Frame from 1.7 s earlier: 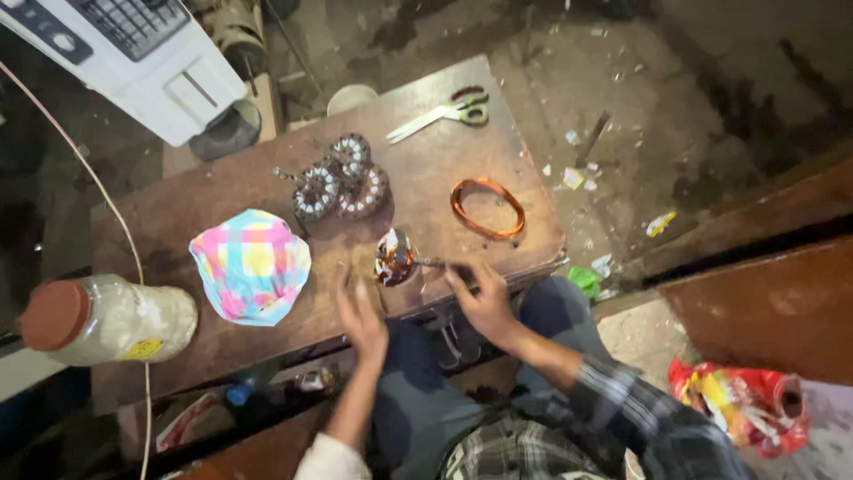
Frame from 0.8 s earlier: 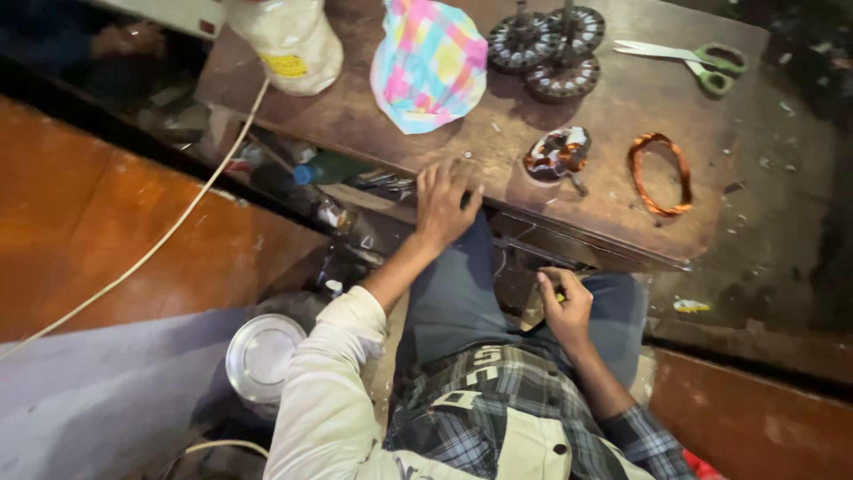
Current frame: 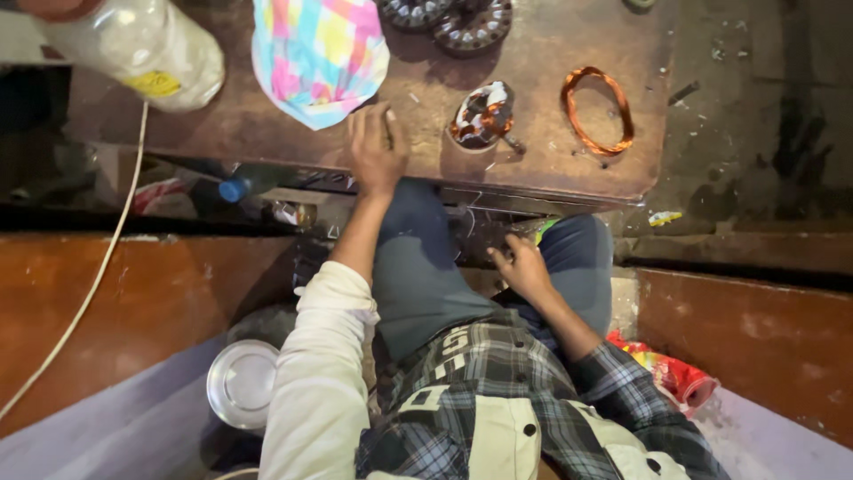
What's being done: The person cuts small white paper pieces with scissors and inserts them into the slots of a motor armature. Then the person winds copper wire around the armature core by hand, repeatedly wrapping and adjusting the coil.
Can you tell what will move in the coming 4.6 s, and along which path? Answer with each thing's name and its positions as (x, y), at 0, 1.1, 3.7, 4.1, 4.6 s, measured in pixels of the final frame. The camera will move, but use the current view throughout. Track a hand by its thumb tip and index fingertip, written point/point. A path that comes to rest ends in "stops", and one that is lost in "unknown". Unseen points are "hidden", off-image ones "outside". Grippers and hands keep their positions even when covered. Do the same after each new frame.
white paper strip: hidden hidden hidden (531, 243) (485, 251)
left hand: (390, 113)/(387, 103) (391, 104)/(387, 95) (423, 131)/(409, 142) (418, 128)/(408, 142) (405, 120)/(397, 113)
right hand: (490, 251)/(505, 248) (494, 251)/(511, 250) (489, 242)/(477, 230) (531, 266)/(526, 260) (511, 239)/(497, 217)

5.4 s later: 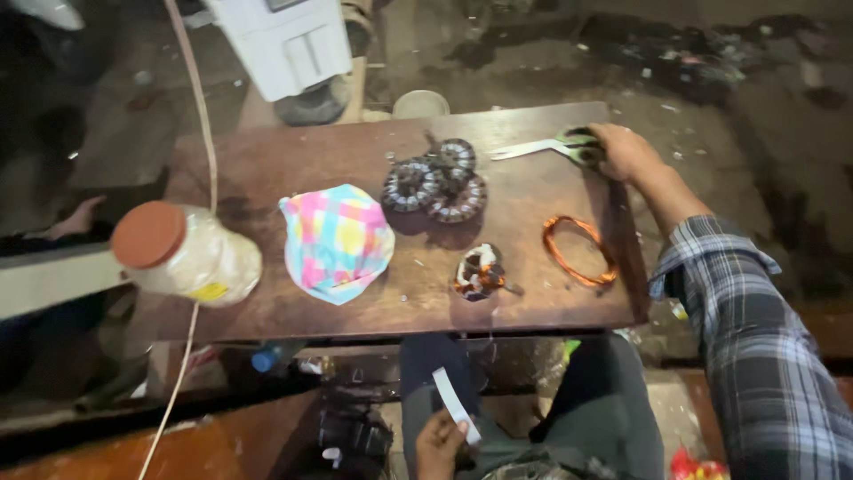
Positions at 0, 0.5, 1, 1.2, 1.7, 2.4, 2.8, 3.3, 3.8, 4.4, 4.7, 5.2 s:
green-handled scissors: (557, 145) (628, 234) (614, 427) (619, 417) (622, 420) (617, 426) (624, 438) (623, 450) (635, 436) (671, 327) (662, 274) (571, 256)
white paper strip: (454, 404) (476, 356) (608, 305) (612, 303) (614, 303) (611, 329) (619, 354) (624, 372) (618, 398) (587, 356) (573, 304) (506, 202)
left hand: (465, 419)/(460, 403) (491, 391)/(487, 378) (615, 347)/(609, 329) (618, 346)/(613, 331) (621, 346)/(618, 331) (612, 347)/(610, 332) (615, 349)/(615, 331) (619, 346)/(622, 322) (620, 375)/(620, 345) (617, 438)/(608, 383) (593, 282)/(607, 267) (534, 191)/(528, 187)
right hand: (598, 156)/(588, 121) (615, 254)/(633, 210) (591, 474)/(596, 388) (596, 467)/(602, 382) (598, 467)/(603, 381) (589, 464)/(599, 389) (597, 474)/(604, 394) (593, 477)/(601, 402) (610, 444)/(617, 384) (623, 364)/(633, 316) (613, 299)/(634, 265) (548, 271)/(551, 252)

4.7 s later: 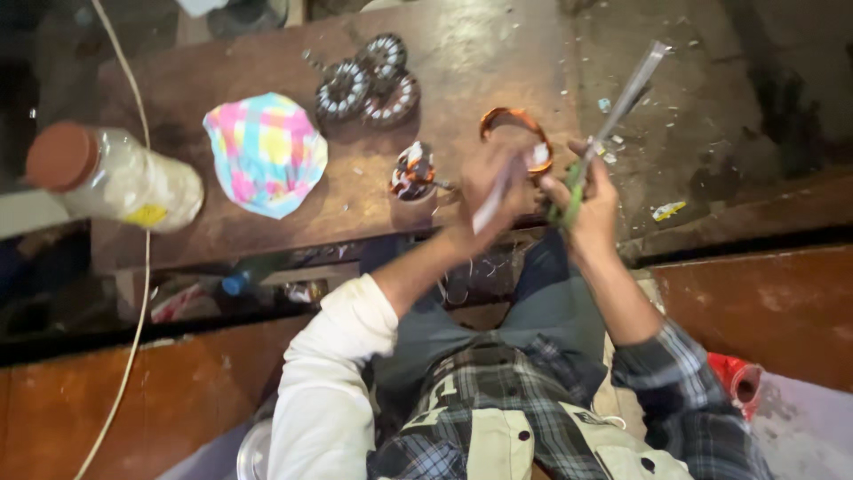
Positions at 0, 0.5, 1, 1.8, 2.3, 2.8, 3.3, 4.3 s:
green-handled scissors: (590, 153) (519, 149) (472, 124) (471, 133) stops
white paper strip: (498, 191) (449, 102) (431, 78) (438, 82) (443, 88) (446, 87) (437, 88) (456, 84)
left hand: (517, 166)/(527, 148) (475, 86)/(470, 83) (455, 78)/(454, 70) (455, 83)/(456, 76) (453, 86)/(455, 77) (445, 83)/(450, 74) (441, 85)/(448, 75) (451, 84)/(452, 75)
right hand: (543, 184)/(566, 149) (490, 168)/(496, 150) (454, 139)/(448, 132) (451, 153)/(450, 138) (446, 157)/(446, 140) (444, 161)/(446, 142) (448, 164)/(449, 144) (450, 154)/(447, 132)

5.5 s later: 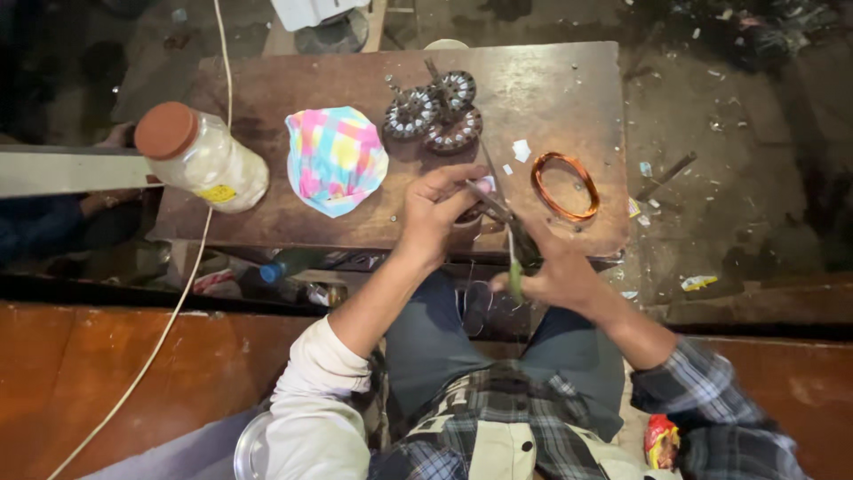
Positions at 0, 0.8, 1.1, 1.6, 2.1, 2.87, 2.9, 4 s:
green-handled scissors: (509, 229) (485, 231) (489, 221) (553, 122) (581, 136) stops
white paper strip: (486, 184) (472, 182) (466, 184) (461, 271) (487, 283) (481, 212) (480, 212) hidden
left hand: (478, 189)/(482, 172) (460, 191)/(463, 175) (459, 191)/(460, 174) (456, 273)/(458, 264) (477, 278)/(478, 264) (456, 199)/(466, 190) stops
right hand: (494, 290)/(509, 206) (479, 283)/(492, 196) (500, 256)/(500, 184) (561, 145)/(559, 120) (486, 288)/(490, 268) (484, 220)/(489, 210) (483, 221)/(488, 212) (479, 222)/(482, 212)

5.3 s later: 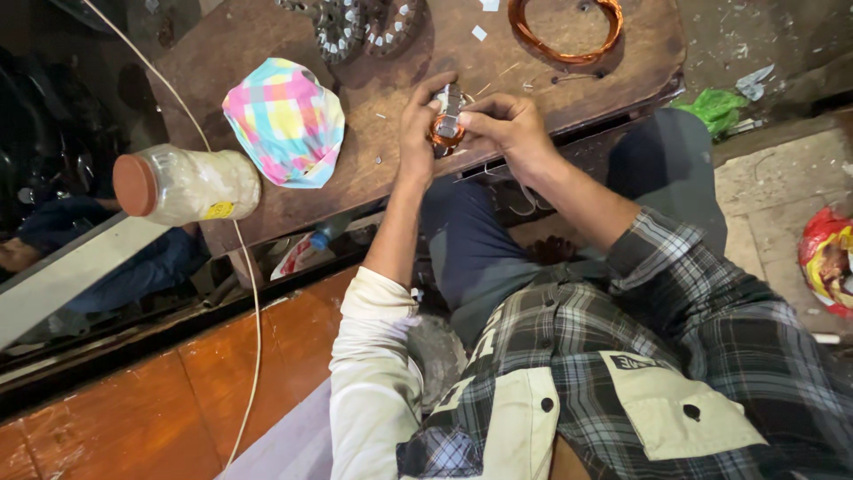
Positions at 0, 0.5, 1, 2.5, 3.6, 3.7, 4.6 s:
left hand: (438, 106)/(451, 79) (437, 119)/(453, 79) (437, 114)/(456, 76) (441, 148)/(417, 83) (428, 87)/(431, 61) (441, 106)/(444, 74) (436, 119)/(429, 93)
right hand: (467, 118)/(465, 113) (471, 119)/(470, 113) (470, 125)/(472, 116) (461, 135)/(451, 93) (467, 99)/(462, 89) (467, 85)/(464, 79) (452, 109)/(449, 94)

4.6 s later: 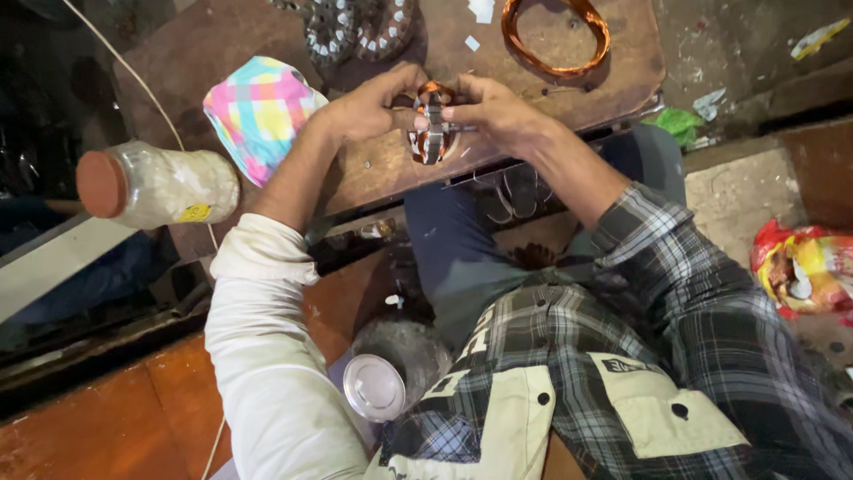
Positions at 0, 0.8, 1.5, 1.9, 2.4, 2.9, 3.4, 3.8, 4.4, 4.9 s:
left hand: (426, 125)/(419, 100) (440, 147)/(423, 99) (431, 76)/(432, 77) (431, 68)/(423, 60) (439, 144)/(422, 102) (434, 144)/(420, 114) (429, 135)/(418, 113) (414, 132)/(415, 114) (436, 157)/(417, 121) (435, 156)/(416, 125)
right hand: (443, 116)/(440, 101) (443, 137)/(447, 108) (449, 92)/(441, 81) (436, 129)/(439, 97) (444, 131)/(451, 108) (447, 122)/(454, 110) (447, 128)/(443, 115) (444, 132)/(441, 120) (445, 137)/(449, 124) (445, 132)/(449, 122)

